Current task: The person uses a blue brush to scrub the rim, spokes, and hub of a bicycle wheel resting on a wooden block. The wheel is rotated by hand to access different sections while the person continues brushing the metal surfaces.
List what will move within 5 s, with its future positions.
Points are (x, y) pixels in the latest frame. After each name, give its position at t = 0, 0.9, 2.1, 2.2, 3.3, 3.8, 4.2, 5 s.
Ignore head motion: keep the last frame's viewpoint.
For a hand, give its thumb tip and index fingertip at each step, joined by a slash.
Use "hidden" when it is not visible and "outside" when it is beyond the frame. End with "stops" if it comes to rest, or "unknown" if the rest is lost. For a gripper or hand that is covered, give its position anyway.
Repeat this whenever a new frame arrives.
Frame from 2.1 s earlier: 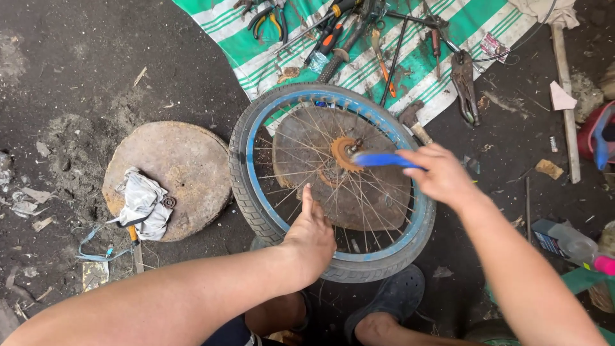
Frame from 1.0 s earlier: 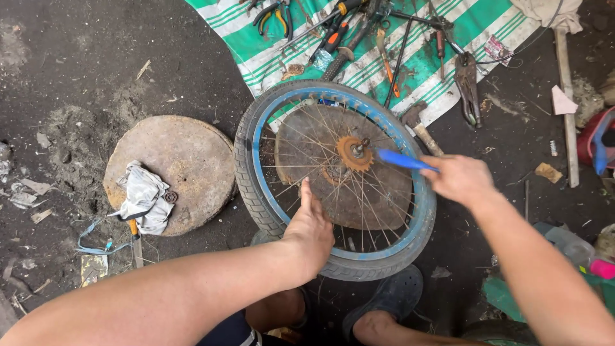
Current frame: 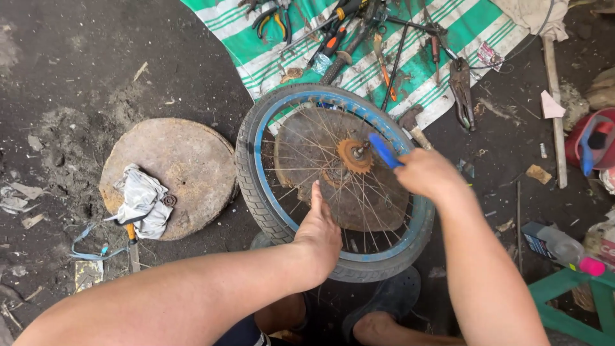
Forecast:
blue scrub brush: (385, 153) (371, 157) (362, 159) (373, 167) (364, 170) (367, 198) (375, 195) (409, 189)
left hand: (314, 251)/(322, 238) (317, 249)/(323, 235) (317, 248)/(325, 235) (317, 250)/(325, 236) (315, 285)/(336, 253) (307, 266)/(308, 259) (310, 262)/(310, 256) (305, 282)/(321, 254)
right hand: (406, 168)/(403, 170) (376, 182)/(380, 186) (375, 184)/(369, 176) (393, 183)/(385, 176) (386, 194)/(378, 169) (393, 216)/(380, 200) (400, 215)/(390, 199) (431, 206)/(422, 189)

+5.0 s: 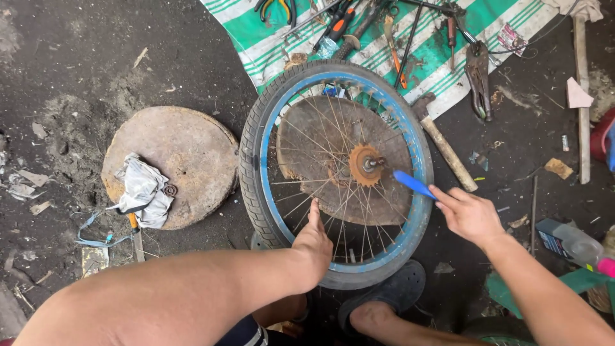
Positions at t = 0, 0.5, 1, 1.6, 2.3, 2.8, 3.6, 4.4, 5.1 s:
blue scrub brush: (417, 185) (342, 166) (374, 166) (348, 128) (339, 132) (366, 129) (393, 139) (340, 156) (372, 161)
left hand: (303, 279)/(321, 251) (295, 269)/(286, 243) (284, 241)/(278, 232) (281, 241)/(280, 230) (279, 242)/(276, 230) (280, 261)/(280, 232) (282, 258)/(282, 236) (270, 252)/(276, 223) (273, 249)/(276, 226)
right hand: (440, 204)/(431, 186) (362, 199)/(359, 172) (393, 200)/(386, 179) (360, 152)/(358, 150) (355, 153)/(349, 145) (399, 133)/(377, 126) (424, 138)/(409, 137) (368, 180)/(363, 160) (394, 181)/(390, 167)

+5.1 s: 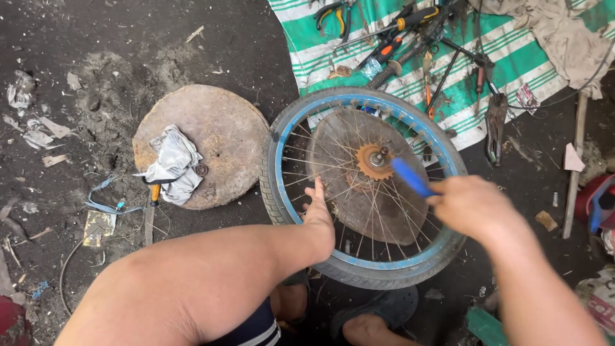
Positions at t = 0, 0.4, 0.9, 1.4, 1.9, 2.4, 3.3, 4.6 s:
blue scrub brush: (413, 179) (418, 166) (443, 156) (410, 167) (492, 207) (525, 192) (512, 204) (504, 206)
bicycle wheel with blue rim: (366, 186) (366, 185) (365, 185) (367, 186) (371, 186) (385, 188) (381, 186) (398, 190)
left hand: (299, 245)/(300, 224) (299, 244)/(300, 224) (294, 243)/(298, 223) (301, 246)/(300, 223) (306, 255)/(325, 227) (377, 175)/(410, 168) (374, 164)/(398, 162) (391, 158)/(411, 165)
right hand: (434, 201)/(427, 188) (443, 185)/(429, 169) (476, 169)/(457, 154) (443, 176)/(418, 161) (520, 225)/(505, 199) (538, 212)/(534, 186) (527, 224)/(519, 200) (518, 224)/(511, 199)

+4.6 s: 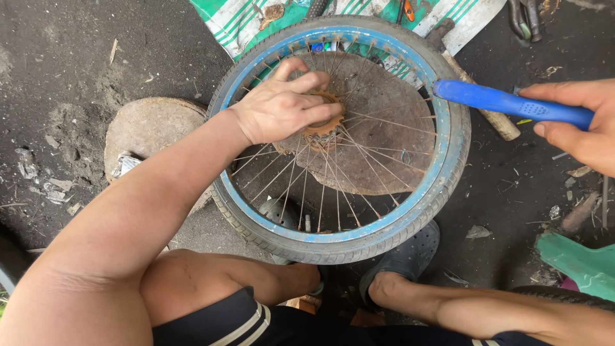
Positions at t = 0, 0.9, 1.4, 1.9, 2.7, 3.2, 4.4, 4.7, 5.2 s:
left hand: (319, 102)/(340, 103) (320, 117)/(326, 121) (299, 109)/(296, 119) (301, 115)/(294, 98) (300, 110)/(304, 80) (308, 116)/(316, 82) (304, 117)/(319, 90) (307, 119)/(323, 91) (308, 118)/(316, 92)

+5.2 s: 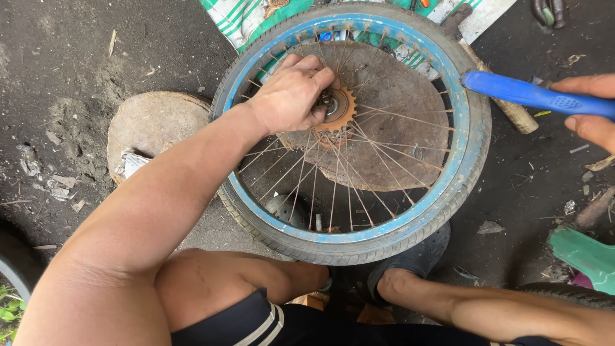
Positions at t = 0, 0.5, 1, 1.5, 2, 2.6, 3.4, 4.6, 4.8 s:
blue scrub brush: (540, 96) (527, 107) (422, 116) (427, 77) (443, 87) (457, 63) (586, 101) (592, 91) (593, 90)
bicycle wheel with blue rim: (349, 133) (349, 133) (342, 134) (329, 135) (330, 135) (328, 134) (335, 131) stops
left hand: (318, 112)/(327, 84) (310, 109)/(337, 82) (316, 111)/(344, 75) (317, 99)/(343, 72) (309, 124)/(277, 107) (333, 93)/(350, 52) (342, 90)/(365, 74) (336, 92)/(345, 81) (327, 82)/(341, 70)
right hand: (570, 121)/(555, 88) (558, 131)/(535, 92) (460, 118)/(438, 99) (455, 73)/(458, 65) (468, 94)/(461, 83) (482, 67)/(475, 52) (611, 112)/(598, 94) outside/(613, 90) outside

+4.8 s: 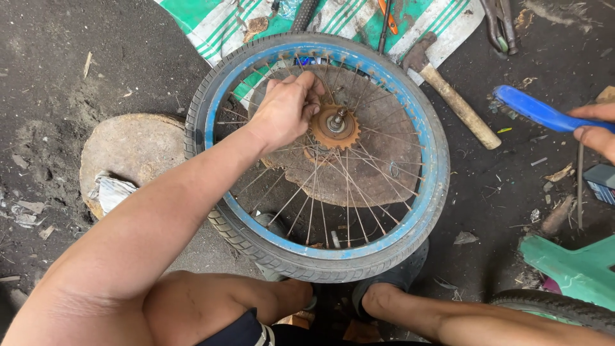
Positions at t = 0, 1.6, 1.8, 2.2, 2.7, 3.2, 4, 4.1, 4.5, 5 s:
blue scrub brush: (549, 114) hidden (545, 113) (350, 137) (371, 135) (377, 133) (352, 132) (362, 137) (386, 143) (429, 180)
left hand: (307, 111)/(320, 100) (223, 67)/(230, 3) (293, 101)/(313, 66) (250, 89)/(268, 41) (241, 96)/(263, 69) (256, 93)/(267, 68) (256, 90)/(267, 63) (257, 89)/(266, 64) (268, 100)/(263, 65) (282, 145)/(248, 143)

